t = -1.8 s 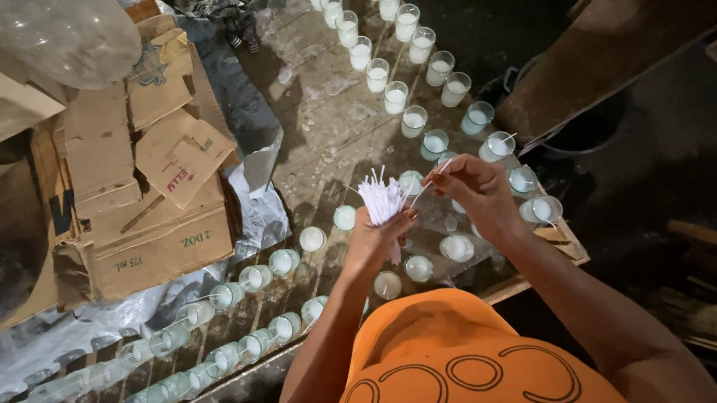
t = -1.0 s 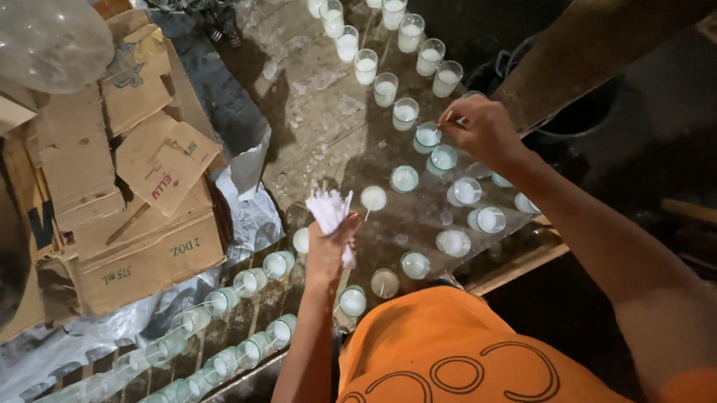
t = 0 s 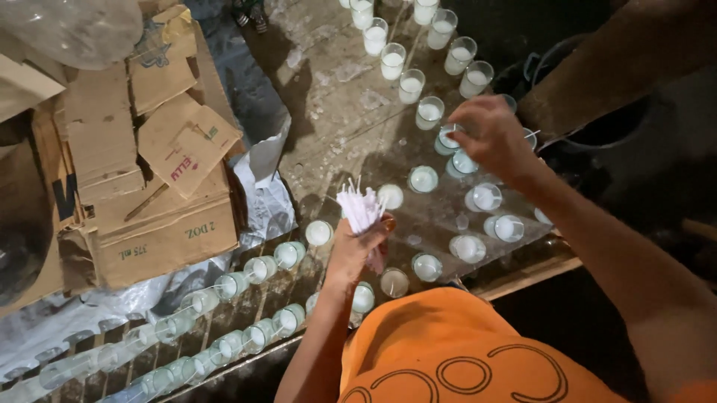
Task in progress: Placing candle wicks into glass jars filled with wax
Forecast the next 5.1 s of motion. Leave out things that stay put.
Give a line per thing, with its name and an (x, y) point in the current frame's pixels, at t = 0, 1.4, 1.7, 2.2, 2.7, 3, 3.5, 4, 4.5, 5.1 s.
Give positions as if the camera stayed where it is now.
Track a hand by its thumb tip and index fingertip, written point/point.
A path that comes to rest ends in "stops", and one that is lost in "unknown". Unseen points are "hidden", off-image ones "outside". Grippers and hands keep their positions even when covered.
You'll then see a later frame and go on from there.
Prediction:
bundle of white wicks: (362, 213) (374, 209) (373, 211) (371, 217) (329, 217) (365, 210) (362, 197) (336, 219) (356, 212) (394, 201)
white candle wick: hidden (413, 197) (415, 197) (413, 196) (415, 215) (418, 204) (430, 187) (509, 101) stops
left hand: (395, 231)/(394, 227) (404, 212)/(405, 214) (408, 215)/(409, 215) (408, 213)/(407, 213) (346, 200)/(356, 209) (388, 210)/(390, 208) (393, 207)/(388, 216) (368, 219)/(361, 237) (389, 218)/(383, 227) (426, 212)/(422, 228)
right hand: (451, 136)/(449, 122) (415, 197)/(413, 194) (413, 199)/(414, 198) (409, 202)/(415, 201) (431, 198)/(429, 199) (431, 194)/(426, 193) (432, 188)/(426, 179) (510, 100)/(511, 95) (501, 107)/(501, 104) (421, 206)/(416, 204)

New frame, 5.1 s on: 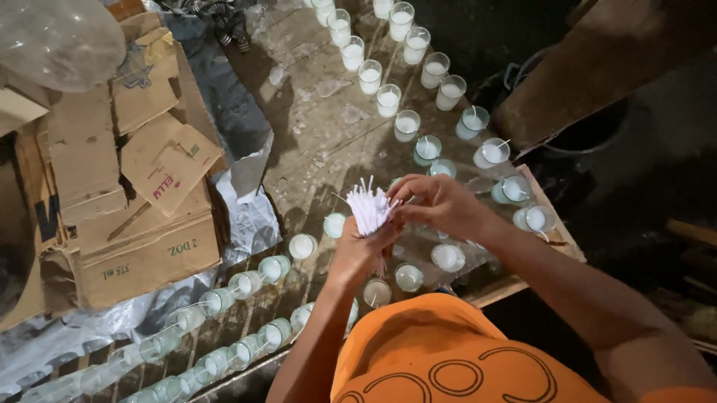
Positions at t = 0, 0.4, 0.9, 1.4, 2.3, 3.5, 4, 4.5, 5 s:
bundle of white wicks: (370, 212) (357, 214) (328, 222) (309, 240) (329, 124) (311, 208) (325, 213) (351, 191) (342, 187)
white candle wick: (393, 201) (406, 198) (415, 119) (412, 117) (375, 133) (418, 110) (412, 115) (409, 113) (406, 109)
left hand: (401, 221)/(397, 237) (388, 221)/(389, 232) (358, 220)/(360, 225) (339, 238)/(341, 242) (361, 130)/(358, 130) (333, 197)/(337, 200) (348, 209)/(351, 205) (382, 199)/(384, 188) (373, 182)/(380, 196)
right hand: (396, 216)/(392, 214) (401, 206)/(396, 202) (425, 112)/(423, 111) (414, 112)/(415, 112) (372, 136)/(374, 133) (415, 116)/(416, 111) (411, 122)/(415, 118) (393, 145)/(383, 140) (390, 148)/(384, 143)

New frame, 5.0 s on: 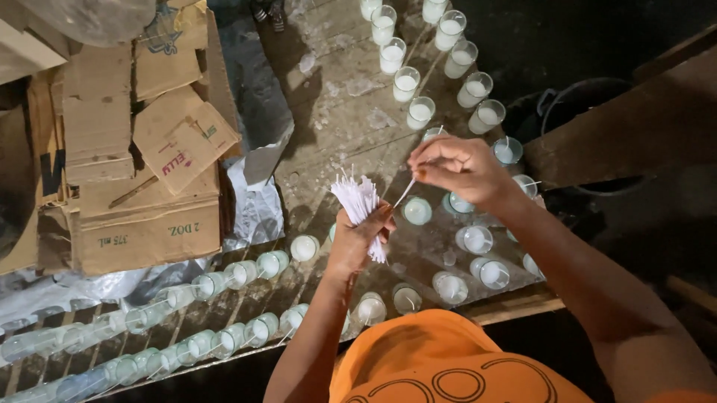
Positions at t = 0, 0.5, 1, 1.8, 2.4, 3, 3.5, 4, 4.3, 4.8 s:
bundle of white wicks: (360, 205) (368, 199) (343, 212) (368, 209) (360, 212) (313, 211) (305, 226) (300, 235) (305, 232) (343, 211)
white candle wick: (406, 191) (424, 177) (498, 105) (491, 106) stops
white candle wick: hidden hidden hidden hidden (402, 194) (408, 174) (422, 104) (422, 107) (421, 107) (426, 100)
left hand: (392, 206)/(397, 222) (401, 202)/(401, 200) (370, 216)/(372, 210) (408, 225)/(406, 213) (394, 219)/(395, 218) (335, 191)/(347, 195) (331, 220)/(333, 220) (327, 228)/(328, 229) (332, 227)/(331, 226) (377, 208)/(380, 213)
right hand: (418, 177)/(412, 170) (424, 180)/(418, 167) (498, 97)/(505, 97) (438, 166)/(433, 165) (415, 184)/(413, 180) (420, 168)/(421, 164) (430, 91)/(431, 93) (425, 101)/(424, 103) (425, 104)/(421, 107) (376, 197)/(368, 195)

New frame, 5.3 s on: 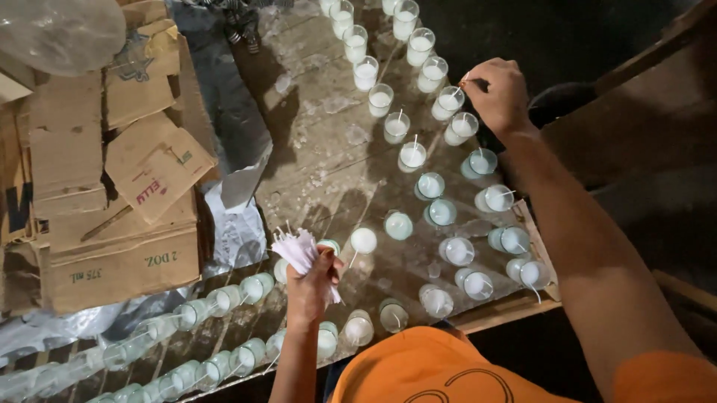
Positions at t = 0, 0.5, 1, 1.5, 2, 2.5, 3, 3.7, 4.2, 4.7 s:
bundle of white wicks: (300, 255) (293, 259) (331, 236) (334, 230) (313, 213) (287, 225) (288, 215) (313, 188) (274, 227) (287, 212)
white candle wick: hidden hidden hidden (364, 215) (351, 191) (381, 88) stops
white candle wick: hidden hidden hidden hidden hidden hidden hidden (351, 162) (436, 56) (433, 61)
left hand: (329, 252)/(333, 252) (321, 256)/(322, 254) (368, 241)/(366, 238) (364, 233)/(371, 229) (345, 211)/(347, 214) (314, 220)/(319, 222) (316, 213)/(322, 213) (345, 189)/(350, 191) (303, 224)/(308, 223) (318, 213)/(322, 209)
right hand: (469, 80)/(464, 81) (457, 90)/(456, 87) (401, 187)/(378, 184) (361, 226)/(363, 231) (355, 178)/(352, 173) (389, 80)/(384, 77) (388, 84)/(386, 81) (357, 151)/(353, 146) (445, 44)/(442, 47) (436, 57)/(437, 49)

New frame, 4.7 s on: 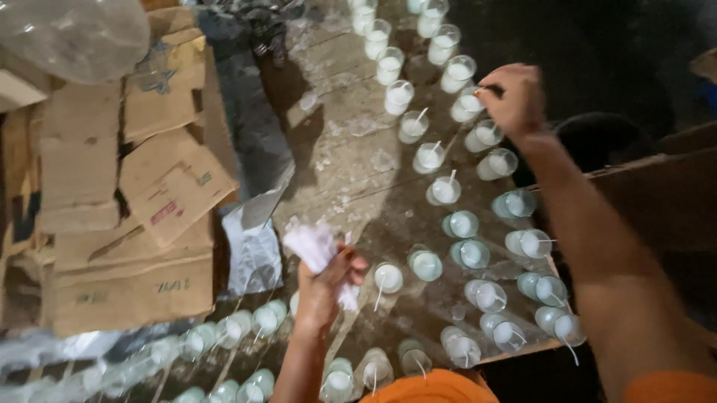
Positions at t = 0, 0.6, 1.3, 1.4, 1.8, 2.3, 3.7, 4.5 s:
bundle of white wicks: (316, 251) (342, 245) (327, 254) (325, 256) (302, 273) (302, 271) (302, 282) (240, 344)
white candle wick: hidden (373, 237) (409, 128) (409, 98) (407, 90) (402, 89) (389, 92) (389, 92)
white candle wick: hidden hidden hidden hidden hidden hidden (485, 62) (460, 69)
left hand: (349, 254)/(353, 249) (377, 240)/(385, 243) (362, 250)/(365, 255) (357, 255)/(363, 257) (334, 268)/(339, 269) (336, 268)/(339, 266) (339, 279)/(340, 278) (275, 340)/(279, 335)
right hand: (479, 92)/(480, 84) (379, 235)/(379, 235) (411, 134)/(410, 136) (412, 89)/(417, 92) (410, 76)/(409, 74) (405, 75)/(406, 77) (485, 55)/(487, 57) (458, 68)/(461, 57)

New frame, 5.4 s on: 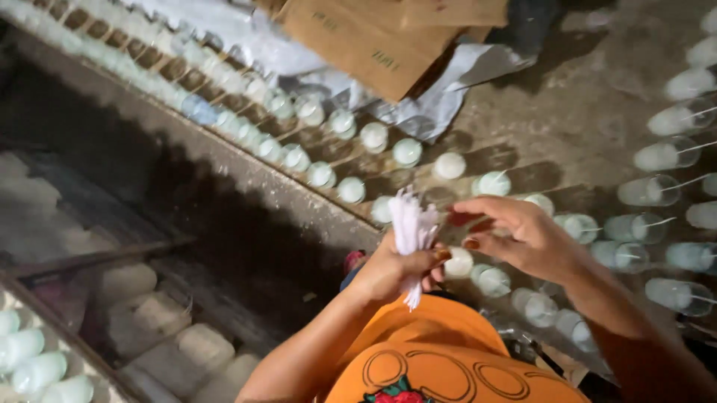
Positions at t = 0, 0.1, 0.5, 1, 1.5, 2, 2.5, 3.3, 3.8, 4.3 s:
bundle of white wicks: (412, 229) (400, 238) (279, 256) (285, 253) (308, 238) (246, 229) (133, 209) (37, 123) outside outside
white candle wick: hidden hidden hidden hidden (345, 239) (288, 208) (157, 182) (32, 12) outside outside
left hand: (444, 258)/(444, 256) (428, 269)/(429, 264) (301, 280)/(306, 279) (304, 270)/(306, 280) (333, 255)/(336, 255) (265, 237)/(270, 239) (152, 209)/(160, 212) (46, 118)/(55, 118) (5, 73)/(14, 78) outside
right hand: (468, 241)/(456, 212) (424, 250)/(413, 234) (307, 277)/(303, 261) (290, 279)/(285, 268) (358, 229)/(359, 224) (283, 215)/(284, 211) (153, 190)/(156, 189) (29, 8)/(34, 11) outside outside

